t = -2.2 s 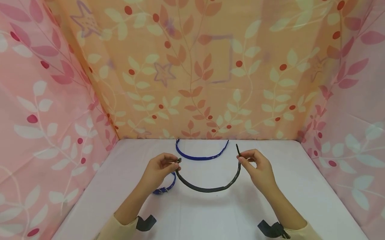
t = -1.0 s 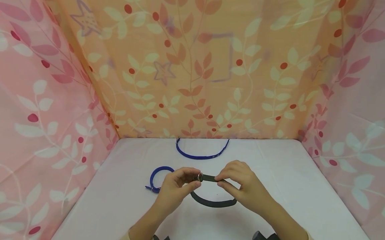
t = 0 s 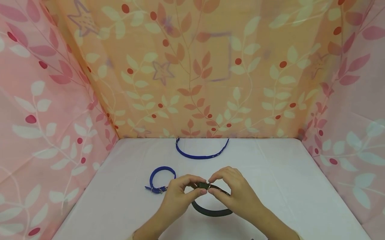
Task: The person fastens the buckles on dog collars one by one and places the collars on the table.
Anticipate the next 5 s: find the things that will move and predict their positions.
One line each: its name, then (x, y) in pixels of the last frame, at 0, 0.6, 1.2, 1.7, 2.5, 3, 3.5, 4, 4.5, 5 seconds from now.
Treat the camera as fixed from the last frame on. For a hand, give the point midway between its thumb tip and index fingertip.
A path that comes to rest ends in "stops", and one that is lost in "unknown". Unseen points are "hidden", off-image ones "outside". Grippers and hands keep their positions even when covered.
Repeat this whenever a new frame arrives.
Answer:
dark green dog collar: (211, 198) (211, 195) (208, 192) (211, 194) (205, 196) (204, 199) (205, 200) (205, 196) (209, 193) (209, 190)
left hand: (206, 188) (203, 185) (199, 181) (209, 187) (204, 185) (203, 186) (204, 187) (203, 187) (199, 183) (192, 176)
right hand: (209, 188) (215, 189) (209, 189) (212, 184) (216, 183) (219, 186) (214, 190) (209, 188) (212, 185) (215, 185)

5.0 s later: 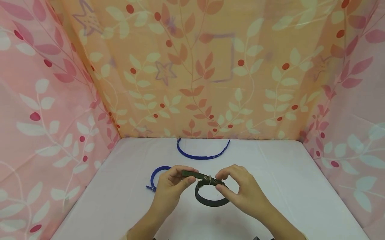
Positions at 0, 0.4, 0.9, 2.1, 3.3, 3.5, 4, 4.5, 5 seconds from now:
dark green dog collar: (211, 190) (211, 190) (209, 189) (207, 192) (204, 193) (204, 194) (203, 198) (204, 193) (200, 184)
left hand: (194, 176) (206, 186) (205, 185) (207, 188) (205, 189) (205, 190) (206, 191) (204, 188) (194, 180)
right hand: (216, 185) (216, 184) (214, 185) (212, 187) (214, 186) (215, 188) (216, 193) (212, 189) (216, 189)

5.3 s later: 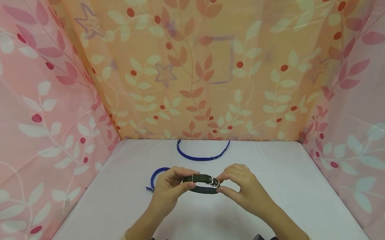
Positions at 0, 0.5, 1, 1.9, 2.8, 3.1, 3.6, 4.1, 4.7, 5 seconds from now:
dark green dog collar: (202, 183) (207, 179) (208, 174) (213, 176) (208, 170) (206, 171) stops
left hand: (193, 181) (189, 176) (193, 171) (197, 175) (194, 171) (193, 172) (194, 173) stops
right hand: (216, 188) (222, 181) (224, 180) (227, 176) (223, 169) (220, 172) (219, 173) (217, 173) stops

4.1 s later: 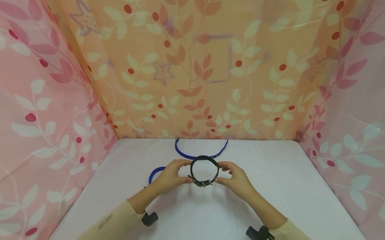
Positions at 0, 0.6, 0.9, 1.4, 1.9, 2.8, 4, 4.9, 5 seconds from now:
left hand: (193, 172) (193, 172) (194, 174) (194, 176) (193, 177) (188, 157) (174, 141) (176, 144) (177, 143)
right hand: (216, 172) (214, 172) (214, 173) (214, 177) (214, 178) (220, 159) (224, 144) stops

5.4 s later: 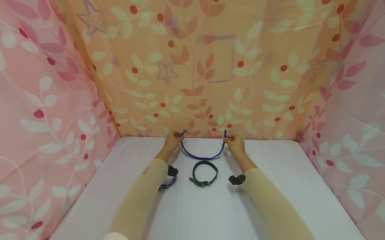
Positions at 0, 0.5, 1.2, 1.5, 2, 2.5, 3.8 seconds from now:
blue dog collar: (203, 155) (204, 155) (211, 179) (216, 186) (221, 187) (219, 184) (218, 185)
left hand: (181, 137) (182, 135) (189, 157) (197, 168) (206, 175) (207, 174) (210, 180)
right hand: (225, 138) (224, 135) (227, 158) (226, 166) (225, 172) (225, 175) (223, 181)

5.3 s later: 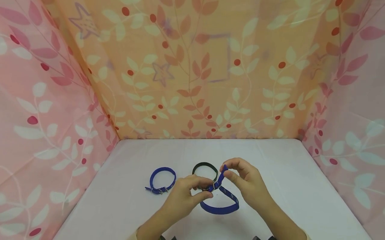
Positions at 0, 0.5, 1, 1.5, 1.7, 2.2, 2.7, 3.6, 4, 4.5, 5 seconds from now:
blue dog collar: (220, 196) (209, 186) (205, 186) (204, 188) (206, 189) (206, 188) (211, 189) (210, 182) (209, 180) (209, 184) (206, 184)
left hand: (213, 191) (208, 187) (207, 183) (207, 183) (206, 181) (208, 183) (207, 183) (189, 169) (196, 172) (205, 180) (204, 180)
right hand: (223, 172) (222, 172) (213, 178) (211, 179) (212, 180) (209, 186) (209, 184) (213, 181) (215, 178) (214, 180) (213, 183)

